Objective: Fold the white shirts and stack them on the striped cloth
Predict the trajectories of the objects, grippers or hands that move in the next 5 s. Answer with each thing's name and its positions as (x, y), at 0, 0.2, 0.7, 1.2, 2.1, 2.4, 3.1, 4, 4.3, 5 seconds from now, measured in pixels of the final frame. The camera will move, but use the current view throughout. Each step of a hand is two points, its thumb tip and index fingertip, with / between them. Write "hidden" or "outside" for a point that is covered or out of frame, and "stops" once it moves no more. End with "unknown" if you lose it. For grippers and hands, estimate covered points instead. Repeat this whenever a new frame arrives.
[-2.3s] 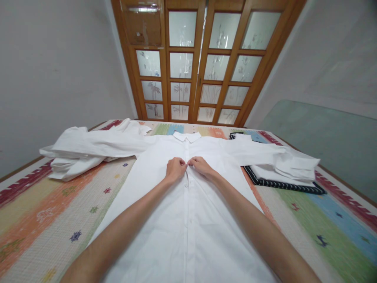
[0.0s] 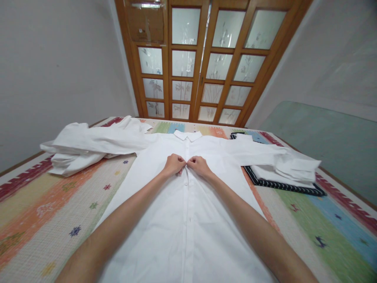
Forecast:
left hand: (184, 164)/(187, 166) (184, 165)/(188, 166) (185, 164)/(187, 166) (185, 164)/(186, 166) (184, 163)/(185, 165) (184, 163)/(185, 164) (184, 163)/(184, 165) (182, 163)/(188, 162) (183, 167)/(188, 168) (181, 162)/(184, 156)
right hand: (188, 163)/(188, 166) (188, 163)/(188, 166) (189, 163)/(187, 166) (189, 164)/(188, 166) (189, 163)/(189, 165) (189, 164)/(188, 164) (190, 164)/(187, 164) (191, 164)/(187, 165) (191, 159)/(185, 156) (184, 157)/(182, 151)

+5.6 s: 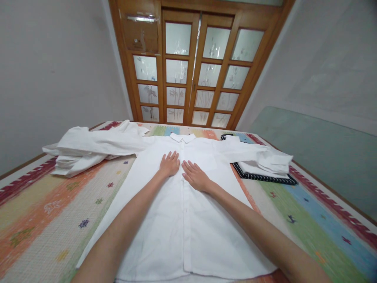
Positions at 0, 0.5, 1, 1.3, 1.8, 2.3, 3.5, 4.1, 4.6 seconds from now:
left hand: (179, 161)/(179, 155) (179, 161)/(178, 155) (180, 162)/(179, 155) (180, 163)/(179, 155) (180, 182)/(180, 166) (182, 182)/(181, 181) stops
right hand: (183, 175)/(181, 165) (182, 203)/(178, 184) (173, 274)/(159, 255) (177, 178)/(179, 181) (184, 176)/(181, 176) (187, 178)/(185, 179) stops

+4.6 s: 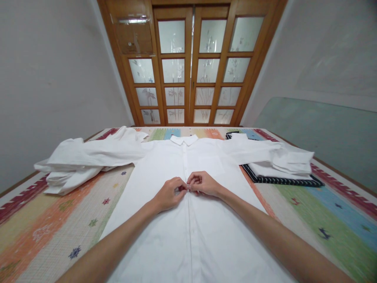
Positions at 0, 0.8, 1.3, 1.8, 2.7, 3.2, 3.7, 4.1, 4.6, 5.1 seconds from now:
right hand: (189, 189)/(189, 185) (194, 187)/(193, 186) (195, 187)/(193, 187) (195, 186)/(194, 187) (196, 192)/(192, 192) (195, 192)/(192, 192) (195, 191)/(192, 190) stops

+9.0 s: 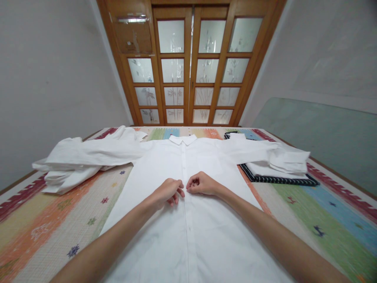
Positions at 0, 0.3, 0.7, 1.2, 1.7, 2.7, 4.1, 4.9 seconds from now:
left hand: (184, 186)/(184, 191) (186, 186)/(185, 191) (184, 192)/(186, 193) (184, 192)/(185, 193) (185, 193)/(186, 192) (183, 194)/(185, 194) (184, 193)/(185, 193) (184, 191)/(184, 193)

